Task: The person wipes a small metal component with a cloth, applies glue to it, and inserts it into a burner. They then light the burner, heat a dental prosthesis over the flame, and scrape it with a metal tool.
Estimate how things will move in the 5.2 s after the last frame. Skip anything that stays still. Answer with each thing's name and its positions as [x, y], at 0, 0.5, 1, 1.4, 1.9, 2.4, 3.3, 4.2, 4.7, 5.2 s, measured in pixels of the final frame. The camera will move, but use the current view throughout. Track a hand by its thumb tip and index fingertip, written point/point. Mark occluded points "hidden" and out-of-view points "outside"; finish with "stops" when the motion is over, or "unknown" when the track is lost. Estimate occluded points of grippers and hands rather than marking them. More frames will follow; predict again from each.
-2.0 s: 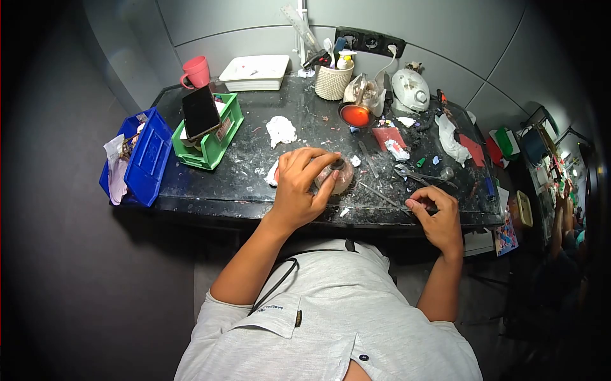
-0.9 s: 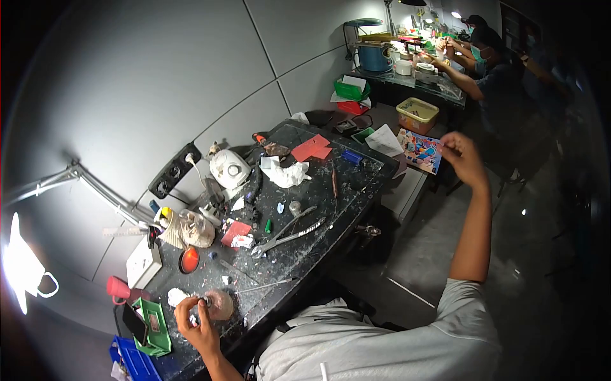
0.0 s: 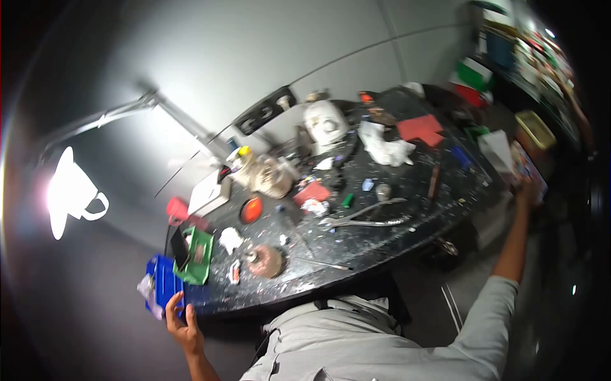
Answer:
left hand: [187, 306]/[178, 294] [177, 353]/[174, 353] [179, 350]/[179, 351] [161, 364]/[161, 364] outside outside outside outside [202, 309]/[195, 301] [270, 267]/[258, 249]
right hand: [521, 181]/[526, 179] [522, 178]/[531, 168] [563, 144]/[567, 152] unknown

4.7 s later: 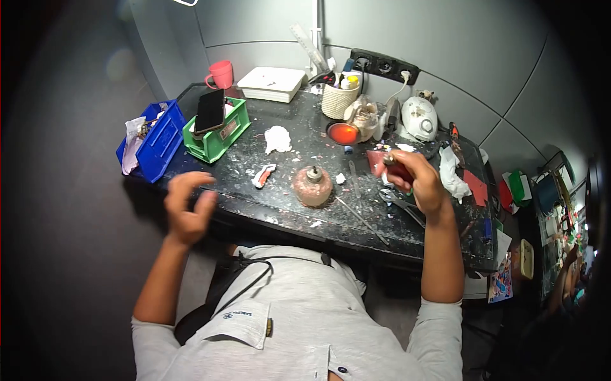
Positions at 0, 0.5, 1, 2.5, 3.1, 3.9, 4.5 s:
white dental cast with pink wax prosthesis: [264, 175] [264, 175] [264, 175] [264, 175] [261, 180] [253, 173] [252, 169]
red lighter: [397, 168] [367, 165] [348, 167] [423, 180] stops
left hand: [208, 195]/[207, 180] [312, 196]/[312, 171] [301, 154]/[303, 141] [255, 165]/[260, 158] [260, 199]/[269, 161] [259, 193]/[258, 155] [263, 188]/[257, 153]
right hand: [399, 155]/[384, 174] [351, 158]/[363, 179] [348, 155]/[347, 171] [438, 153]/[437, 147] [441, 151]/[440, 148] [504, 171]/[503, 167] [389, 170]/[395, 169]

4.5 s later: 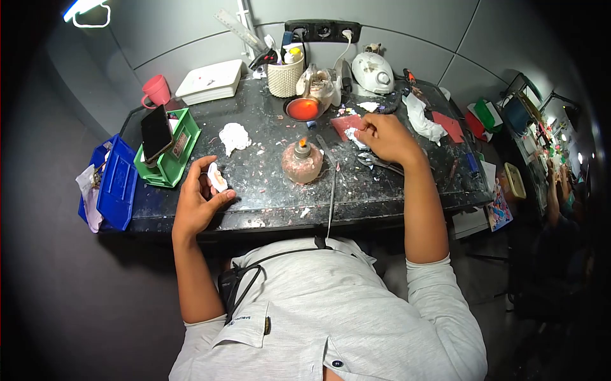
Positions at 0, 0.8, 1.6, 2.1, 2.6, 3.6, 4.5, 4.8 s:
white dental cast with pink wax prosthesis: [218, 178] [242, 192] [253, 187] [247, 181] [280, 194] [247, 161] [288, 132] [275, 135]
left hand: [236, 194]/[217, 159] [272, 214]/[229, 160] [275, 209]/[240, 159] [266, 200]/[233, 160] [269, 203]/[280, 181] [242, 163]/[244, 155] [284, 132]/[285, 123] [272, 141]/[271, 130]
right hand: [359, 133]/[365, 130] [360, 134]/[366, 132] [362, 124]/[365, 123] [348, 133]/[352, 132] [300, 190]/[293, 171] [358, 164]/[357, 158] [356, 174]/[360, 167] [357, 174]/[361, 168]

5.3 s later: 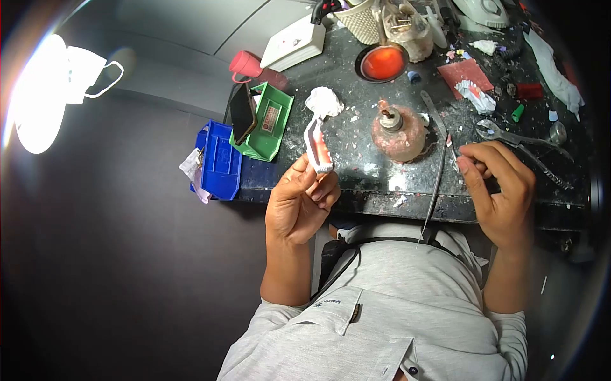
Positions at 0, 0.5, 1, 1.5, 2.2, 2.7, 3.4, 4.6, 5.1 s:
white dental cast with pink wax prosthesis: [318, 146] [345, 99] [378, 97] [324, 128] [366, 94] [383, 97] [324, 139] [367, 93] [350, 103]
left hand: [304, 169]/[320, 150] [332, 110]/[329, 100] [350, 97]/[357, 87] [314, 142]/[323, 133] [345, 102]/[343, 93] [349, 100]/[360, 89] [314, 161]/[325, 145] [347, 104]/[348, 95] [334, 117]/[330, 106]

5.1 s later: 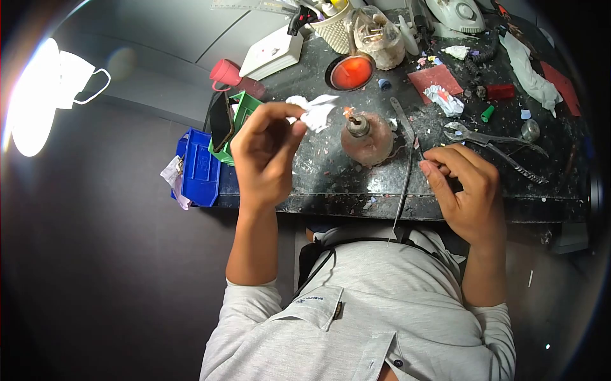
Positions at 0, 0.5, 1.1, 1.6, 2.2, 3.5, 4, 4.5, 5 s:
white dental cast with pink wax prosthesis: [318, 111] [276, 176] [290, 202] [340, 195] [350, 225] [341, 199] [326, 181] [327, 188] [326, 190]
long thin metal carving tool: [405, 190] [405, 190] [405, 190] [405, 190] [405, 190] [405, 190] [405, 190] [447, 183] [485, 191]
left hand: [303, 125]/[300, 115] [268, 200]/[284, 170] [277, 227]/[298, 196] [331, 215]/[331, 195] [354, 246]/[336, 232] [330, 212]/[333, 182] [308, 186]/[319, 156] [308, 194]/[321, 161] [310, 194]/[321, 160]
right hand: [426, 165]/[433, 159] [426, 162]/[430, 156] [424, 161]/[428, 155] [341, 236]/[352, 182] [356, 224]/[337, 193] [348, 231]/[349, 187] [403, 240]/[394, 209] [449, 202]/[443, 191] [481, 193]/[483, 186]

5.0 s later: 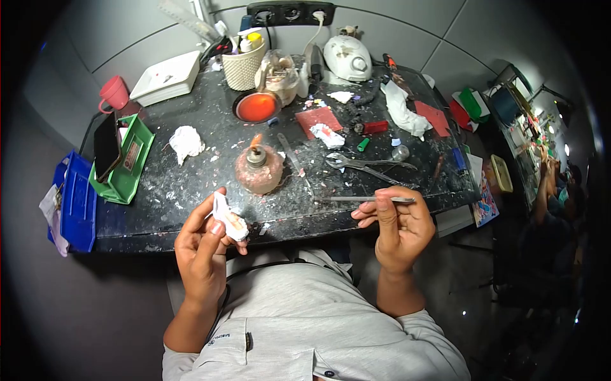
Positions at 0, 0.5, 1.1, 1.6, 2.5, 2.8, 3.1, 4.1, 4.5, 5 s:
white dental cast with pink wax prosthesis: [229, 218] [233, 220] [240, 223] [261, 246] [256, 243] stops
long thin metal carving tool: [372, 199] [355, 239] [358, 227] [254, 254] [242, 256] [242, 258] [244, 256] [251, 248] [251, 250] [245, 247]
left hand: [217, 222]/[220, 189] [219, 222]/[222, 191] [227, 228]/[235, 194] [245, 246]/[261, 207] [242, 246]/[258, 207] [241, 245]/[257, 206] [240, 244]/[257, 206] [246, 243]/[256, 204] [246, 242]/[256, 203] [241, 241]/[255, 203]
right hand: [376, 197]/[375, 193] [321, 234]/[337, 224] [314, 226]/[318, 218] [286, 253]/[286, 236] [285, 252]/[285, 243] [280, 257]/[281, 246] [279, 256]/[279, 246] [278, 251]/[279, 244] [277, 247]/[277, 241] [278, 244]/[277, 237]

